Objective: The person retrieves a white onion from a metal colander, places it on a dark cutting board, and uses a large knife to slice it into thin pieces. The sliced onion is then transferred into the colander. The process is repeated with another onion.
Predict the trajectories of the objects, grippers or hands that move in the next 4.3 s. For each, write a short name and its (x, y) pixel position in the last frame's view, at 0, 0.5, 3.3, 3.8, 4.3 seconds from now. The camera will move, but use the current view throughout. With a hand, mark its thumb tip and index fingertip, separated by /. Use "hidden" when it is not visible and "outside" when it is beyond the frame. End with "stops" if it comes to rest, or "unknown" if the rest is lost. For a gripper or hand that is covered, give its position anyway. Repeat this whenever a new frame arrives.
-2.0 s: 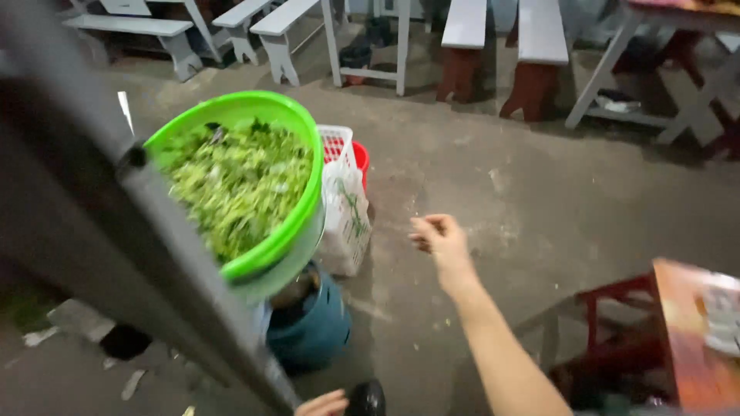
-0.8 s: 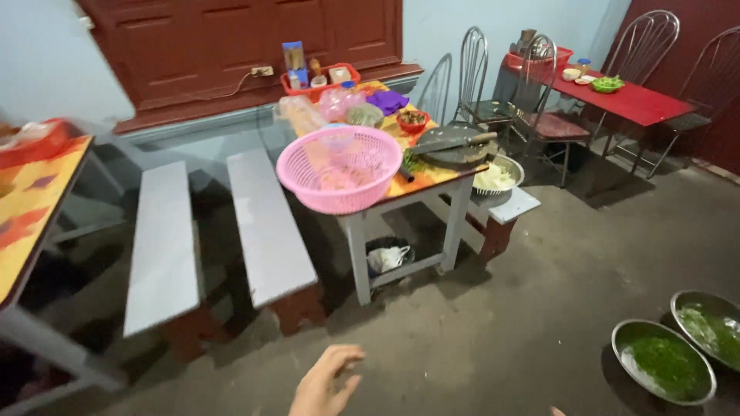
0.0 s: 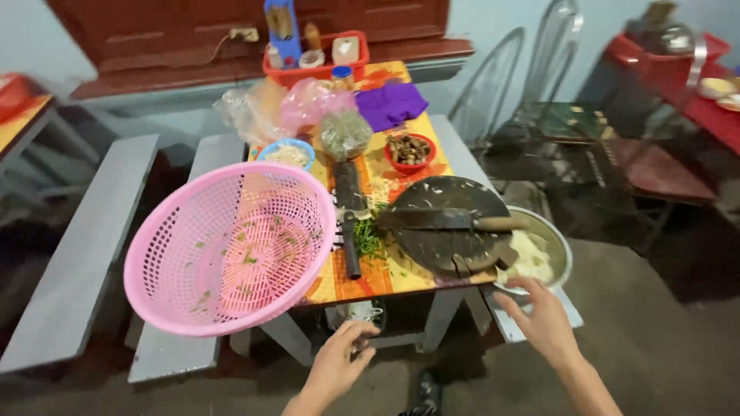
large cleaver with wooden handle: (449, 220) (441, 218) hidden (608, 197) (527, 172)
peeled white onion: hidden hidden (535, 228) (562, 187) (452, 175)
left hand: (372, 347)/(379, 338) (445, 246)/(447, 231) (532, 230)/(521, 239) (528, 196)/(568, 188) (457, 172)/(424, 180)
right hand: (499, 294)/(504, 288) (477, 239)/(480, 225) unknown

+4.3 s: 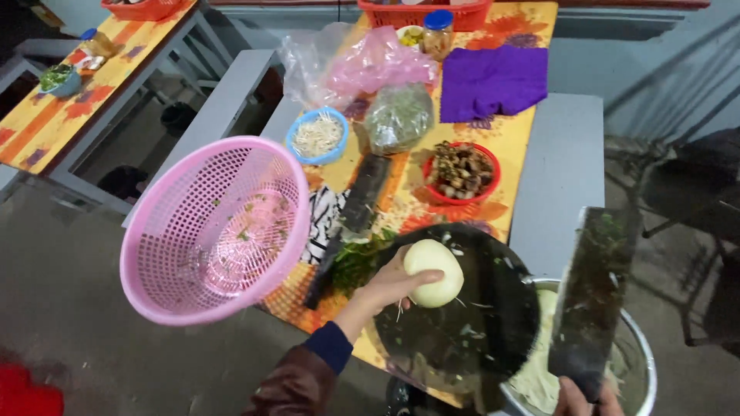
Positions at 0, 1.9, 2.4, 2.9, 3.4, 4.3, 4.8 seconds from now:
large cleaver with wooden handle: (592, 306) (697, 299) (447, 243) (459, 244) (451, 301) (459, 320) (486, 216)
peeled white onion: (432, 273) (413, 290) (418, 294) (421, 293) (403, 293) (403, 293) (391, 309)
left hand: (440, 274)/(417, 246) (429, 319)/(402, 303) (427, 310)/(400, 263) (428, 312)/(398, 286) (423, 230)/(415, 207) (422, 236)/(432, 222) (397, 307)/(381, 278)
right hand: (566, 378)/(568, 391) (673, 370)/(697, 355) (477, 317)/(496, 316) (478, 321)/(495, 336) (475, 352)/(484, 355) (473, 369)/(487, 360) (481, 263)/(487, 256)

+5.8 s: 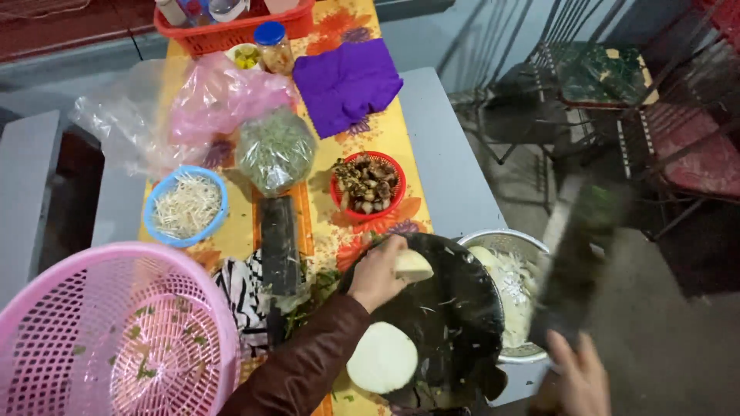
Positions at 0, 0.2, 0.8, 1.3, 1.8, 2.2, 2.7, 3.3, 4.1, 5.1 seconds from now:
large cleaver with wooden handle: (575, 272) (655, 312) (547, 284) (556, 303) (491, 306) (454, 324) (407, 337) (409, 375) (429, 325) (389, 367)
peeled white onion: (382, 357) (382, 357) (382, 357) (386, 350) (399, 382) (404, 384) (397, 393) (404, 379) (395, 369) (360, 374)
white onion half: (410, 267) (414, 273) (393, 291) (377, 286) stops
left hand: (408, 280)/(403, 251) (394, 275)/(415, 261) (396, 303)/(352, 261) (393, 368)/(363, 339) (404, 403)/(383, 375) (413, 404)/(389, 382) (413, 408)/(378, 393) (416, 396)/(384, 389) (403, 390)/(382, 361) (379, 381)/(331, 366)
right hand: (552, 336)/(580, 335) (600, 354)/(601, 342) (573, 343)/(561, 327) (571, 371)/(570, 363) (520, 373)/(519, 392) (499, 388)/(504, 356) (458, 385)/(444, 364) (463, 402)/(467, 394) (483, 374)/(484, 377) (466, 379)/(439, 374)

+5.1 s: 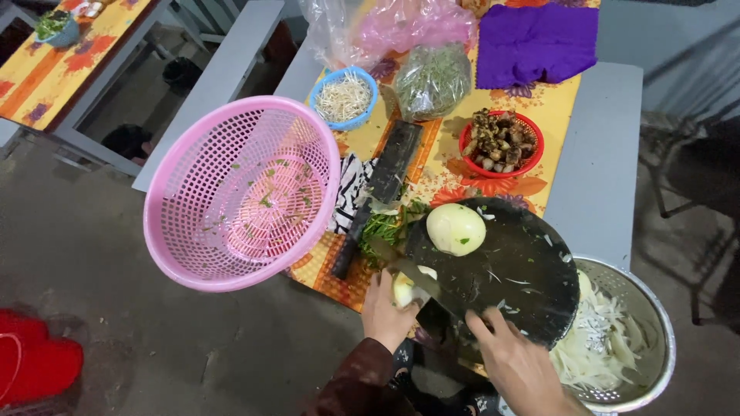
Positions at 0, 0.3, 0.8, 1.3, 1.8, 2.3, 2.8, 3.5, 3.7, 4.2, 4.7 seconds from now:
large cleaver with wooden handle: (434, 291) (381, 262) (409, 278) (638, 300) (566, 296) (552, 295) (544, 294) (542, 278) (549, 276) (543, 285) (543, 283)
peeled white onion: (405, 289) (372, 281) (338, 291) (495, 289) (516, 284) stops
left hand: (418, 301)/(387, 268) (386, 294)/(369, 267) (346, 300)/(323, 273) (455, 294)/(508, 290) (498, 306)/(538, 281) (503, 291)/(533, 269) (501, 290)/(530, 268) (504, 292)/(534, 269) (506, 291)/(535, 267) (501, 289)/(526, 264) (501, 289)/(526, 263)
right hand: (496, 341)/(473, 320) (447, 302)/(425, 282) (432, 310)/(431, 306) (607, 349)/(615, 342) (573, 359)/(584, 368) (552, 354)/(553, 358) (538, 353)/(543, 350) (549, 344)/(547, 328) (550, 338)/(549, 321) (549, 363)/(543, 336) (545, 363)/(544, 325)

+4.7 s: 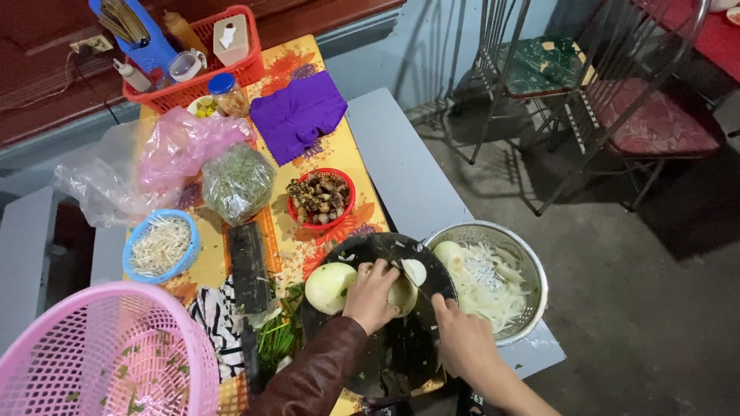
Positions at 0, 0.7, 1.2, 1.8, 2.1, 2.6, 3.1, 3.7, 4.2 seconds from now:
large cleaver with wooden handle: (416, 281) (418, 284) (417, 287) (483, 262) (429, 287) (430, 288) (413, 276) stops
left hand: (395, 309)/(395, 276) (394, 312)/(388, 284) (394, 310)/(396, 279) (403, 260)/(374, 253) (404, 322)/(397, 280) (385, 307)/(398, 283) (391, 312)/(401, 278) (388, 314)/(400, 278) (379, 304)/(393, 283)
right hand: (461, 341)/(440, 312) (452, 339)/(451, 328) (452, 327)/(445, 323) (500, 308)/(508, 306) (457, 335)/(466, 334) (471, 331)/(463, 325) (453, 319)/(449, 317) (462, 325)/(452, 320) (459, 363)/(455, 324)

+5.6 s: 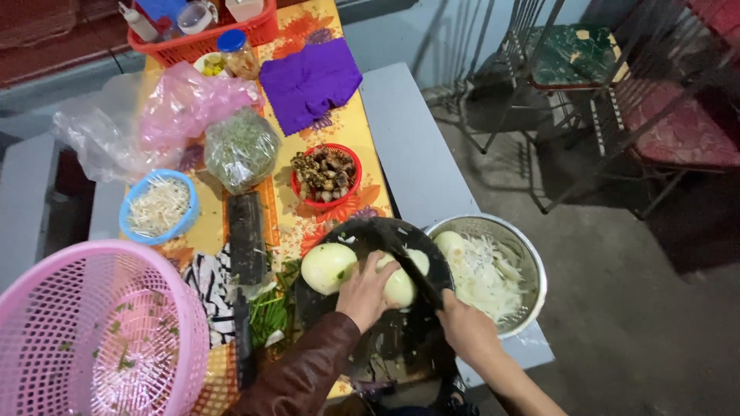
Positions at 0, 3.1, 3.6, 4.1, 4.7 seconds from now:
large cleaver with wooden handle: (410, 268) (580, 216) (377, 253) (350, 302) (341, 309)
peeled white onion: (394, 283) (362, 317) (318, 279) (321, 294) (325, 302)
left hand: (393, 304)/(396, 268) (417, 323)/(407, 281) (321, 303)/(327, 258) (307, 306)/(333, 287) (309, 308)/(328, 293)
right hand: (439, 313)/(449, 313) (564, 260)/(569, 273) (383, 309)/(391, 313) (356, 348)/(361, 351) (357, 371)/(355, 355)

